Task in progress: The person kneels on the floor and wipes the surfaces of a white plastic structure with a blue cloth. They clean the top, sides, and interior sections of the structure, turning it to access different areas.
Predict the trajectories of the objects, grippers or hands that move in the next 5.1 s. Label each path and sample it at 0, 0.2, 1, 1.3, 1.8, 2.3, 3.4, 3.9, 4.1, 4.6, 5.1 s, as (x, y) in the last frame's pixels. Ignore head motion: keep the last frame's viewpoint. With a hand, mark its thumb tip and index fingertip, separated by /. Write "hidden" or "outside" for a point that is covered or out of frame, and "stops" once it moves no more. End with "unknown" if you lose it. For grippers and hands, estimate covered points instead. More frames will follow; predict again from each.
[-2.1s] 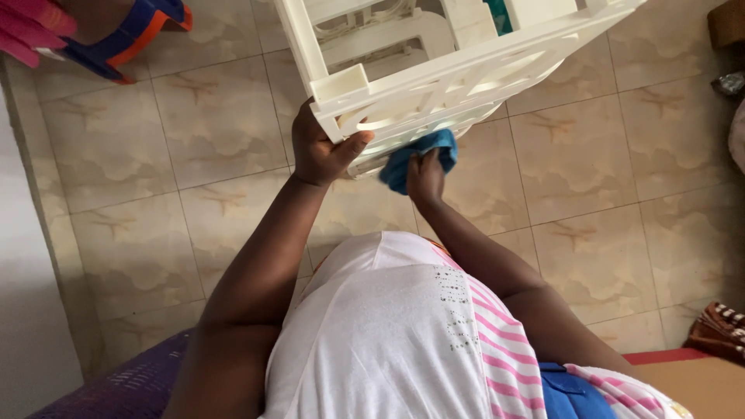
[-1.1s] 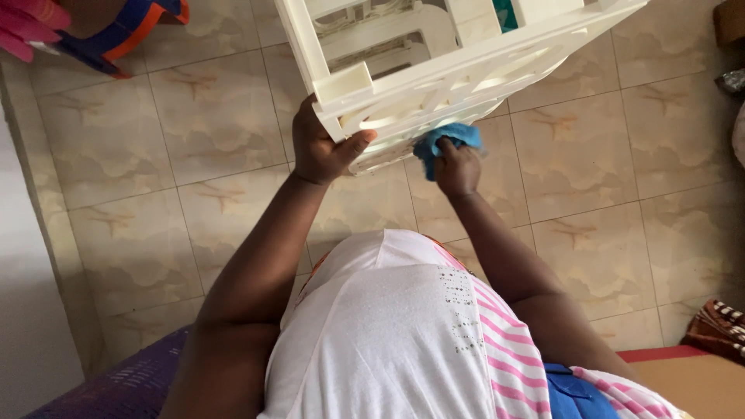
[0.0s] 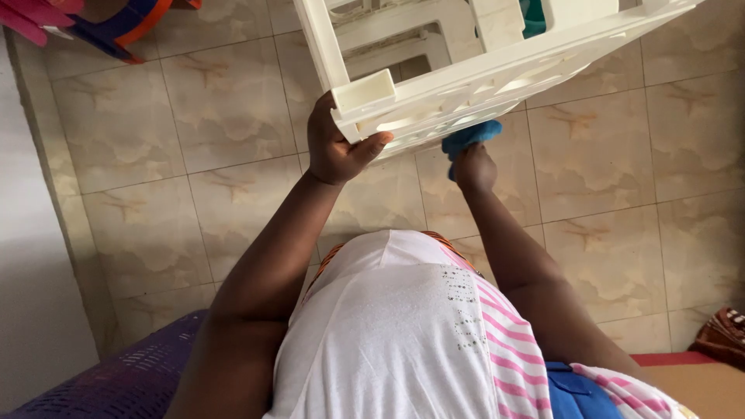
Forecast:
white plastic tiered rack: (466, 61) (460, 60) (470, 59) (468, 61) (468, 57) (473, 55) (471, 59) (485, 58) (479, 56) (482, 55) (474, 60)
blue cloth: (469, 137) (432, 150) (431, 155) (409, 182) (446, 147) (449, 168) (422, 167) (433, 168) (415, 170) (436, 167) (411, 166)
left hand: (392, 136)/(376, 96) (388, 132)/(362, 89) (396, 129)/(376, 92) (397, 131)/(383, 101) (397, 129)/(383, 102) (398, 129)/(380, 100) (395, 134)/(382, 108) (402, 136)/(384, 111) (400, 135)/(385, 108) (403, 140)/(383, 119) (400, 135)/(381, 102)
right hand: (461, 148)/(474, 143) (423, 146)/(443, 137) (418, 162)/(422, 153) (424, 157)/(419, 153) (421, 151)/(424, 137) (435, 175)/(437, 174) (432, 154)/(434, 146) (447, 149)/(442, 142) (453, 143)/(440, 135) (459, 138)/(443, 132) (405, 155)/(418, 142)

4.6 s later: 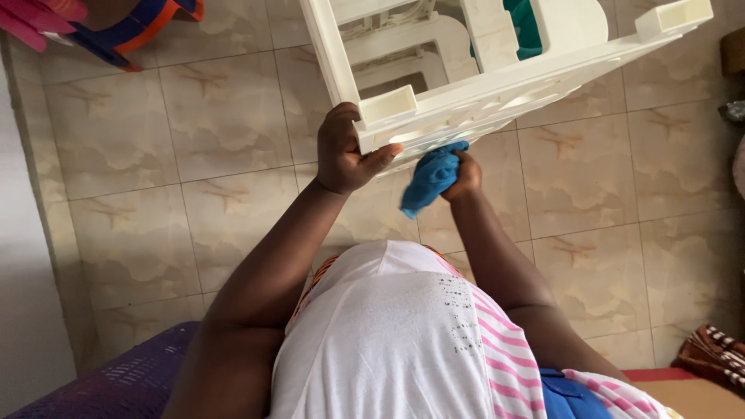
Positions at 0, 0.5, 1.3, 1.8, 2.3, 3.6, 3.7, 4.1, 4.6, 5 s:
white plastic tiered rack: (483, 70) (476, 74) (461, 83) (449, 86) (433, 94) (397, 90) (399, 88) (399, 90) (400, 91) (400, 98)
blue cloth: (432, 177) (407, 175) (417, 196) (440, 228) (436, 169) (395, 175) (397, 174) (396, 174) (440, 193) (440, 158)
left hand: (406, 149)/(387, 128) (403, 143)/(385, 112) (391, 161)/(364, 133) (400, 167)/(389, 154) (405, 157)/(394, 151) (359, 140)/(356, 144) stops
right hand: (454, 149)/(439, 143) (401, 164)/(414, 152) (437, 179)/(431, 179) (444, 213)/(441, 222) (404, 180)/(420, 155) (361, 182)/(360, 166) (364, 182)/(364, 164) (363, 186)/(367, 165) (469, 193)/(478, 195) (403, 190)/(406, 174)

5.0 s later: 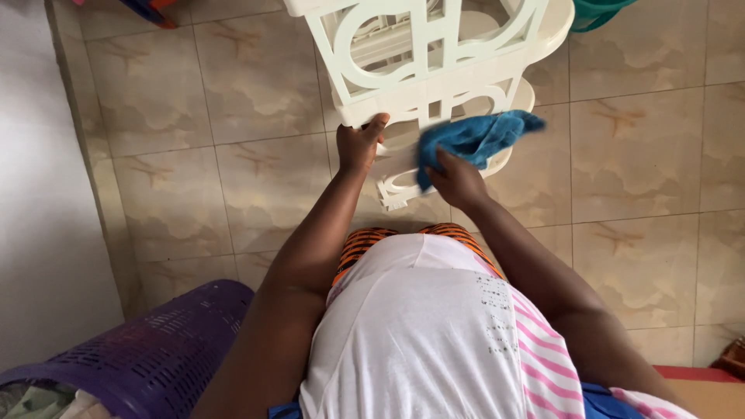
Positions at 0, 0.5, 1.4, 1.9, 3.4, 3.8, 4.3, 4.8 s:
white plastic tiered rack: (436, 70) (433, 68) (429, 69) (430, 69) (425, 75) (423, 74) (423, 70) (417, 66)
blue cloth: (475, 139) (466, 145) (467, 184) (449, 173) (465, 169) (450, 172) (460, 172) (446, 165)
left hand: (389, 114)/(381, 120) (390, 116)/(384, 121) (387, 108)/(379, 117) (386, 112)/(379, 117) (381, 113)/(374, 119) (380, 114)/(374, 116) (380, 111)/(372, 118) (378, 128)/(370, 120)
right hand: (432, 172)/(436, 155) (425, 168)/(440, 148) (470, 164)/(478, 163) (416, 158)/(431, 136) (476, 138)/(486, 118) (487, 137)/(485, 123) (485, 130)/(485, 118) (471, 135)/(475, 129)

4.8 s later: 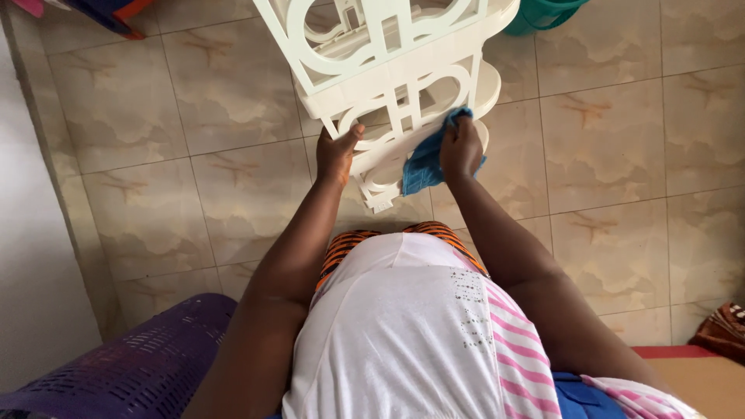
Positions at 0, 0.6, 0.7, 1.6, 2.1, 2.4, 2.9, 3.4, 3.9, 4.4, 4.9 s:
white plastic tiered rack: (396, 63) (401, 64) (408, 66) (421, 71) (419, 59) (416, 65) (415, 64) (413, 64) (411, 64) (414, 63) (415, 70)
blue cloth: (430, 159) (447, 162) (444, 162) (377, 200) (378, 199) (376, 193) (409, 191) (421, 186) (437, 176) (430, 205) (425, 208)
left hand: (361, 126)/(352, 118) (363, 138)/(359, 120) (368, 138)/(362, 123) (369, 140)/(365, 121) (373, 132)/(367, 118) (370, 136)/(363, 120) (368, 136)/(364, 119) (373, 133)/(366, 123) (370, 129)/(366, 122) (375, 129)/(369, 119) (367, 132)/(365, 119)
right hand: (452, 129)/(456, 124) (467, 126)/(468, 108) (465, 122)/(469, 105) (371, 176)/(366, 167) (367, 171)/(367, 167) (387, 181)/(380, 168) (420, 176)/(422, 166) (434, 172)/(431, 168) (440, 201)/(437, 181) (440, 186)/(435, 180) (431, 187)/(427, 184)

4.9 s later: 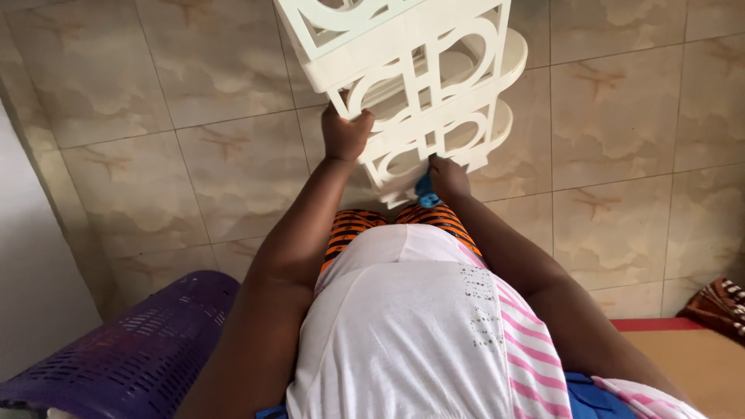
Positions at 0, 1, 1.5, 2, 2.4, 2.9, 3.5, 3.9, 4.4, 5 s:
blue cloth: (426, 189) (415, 174) (420, 170) (423, 161) (395, 165) (394, 158) (394, 170) (398, 180) (452, 163) (454, 164)
left hand: (364, 110)/(360, 95) (343, 93)/(319, 78) (352, 83)/(324, 75) (361, 79)/(337, 74) (360, 77)/(342, 72) (358, 74)/(341, 67) (358, 71)/(339, 64) (356, 75)/(342, 68) (348, 75)/(329, 64) (342, 73)/(323, 63)
right hand: (433, 166)/(429, 162) (427, 160)/(429, 144) (431, 155)/(432, 139) (421, 167)/(432, 154) (398, 166)/(404, 143) (398, 172)/(393, 147) (374, 180)/(372, 164) (420, 172)/(419, 171) (465, 163)/(464, 149) (474, 150)/(473, 136)

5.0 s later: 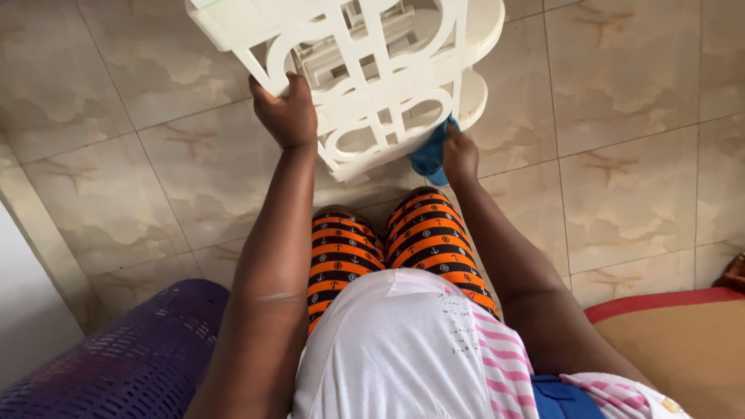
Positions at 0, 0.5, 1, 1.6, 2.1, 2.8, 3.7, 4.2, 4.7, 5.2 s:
white plastic tiered rack: (359, 26) (353, 23) (354, 24) (352, 25) (352, 21) (362, 26) (373, 32) (371, 26) (373, 13) outside
blue cloth: (432, 155) (441, 143) (448, 151) (467, 132) (452, 138) (529, 76) (421, 147) (363, 98) (408, 67) (453, 60)
left hand: (290, 73)/(267, 64) (288, 75)/(264, 65) (289, 82)/(265, 66) (288, 81)/(264, 64) (289, 71)/(264, 61) (297, 75)/(278, 69) (310, 76)/(292, 66) (316, 77)/(303, 75) (300, 87)/(310, 89) (310, 109)/(320, 109)
right hand: (452, 139)/(451, 123) (468, 122)/(464, 105) (488, 114)/(484, 89) (486, 112)/(484, 107) (448, 136)/(458, 126) (499, 84)/(492, 67) (433, 135)/(434, 113) (349, 115)/(350, 94) (397, 90)/(428, 62) (448, 60)/(490, 43)

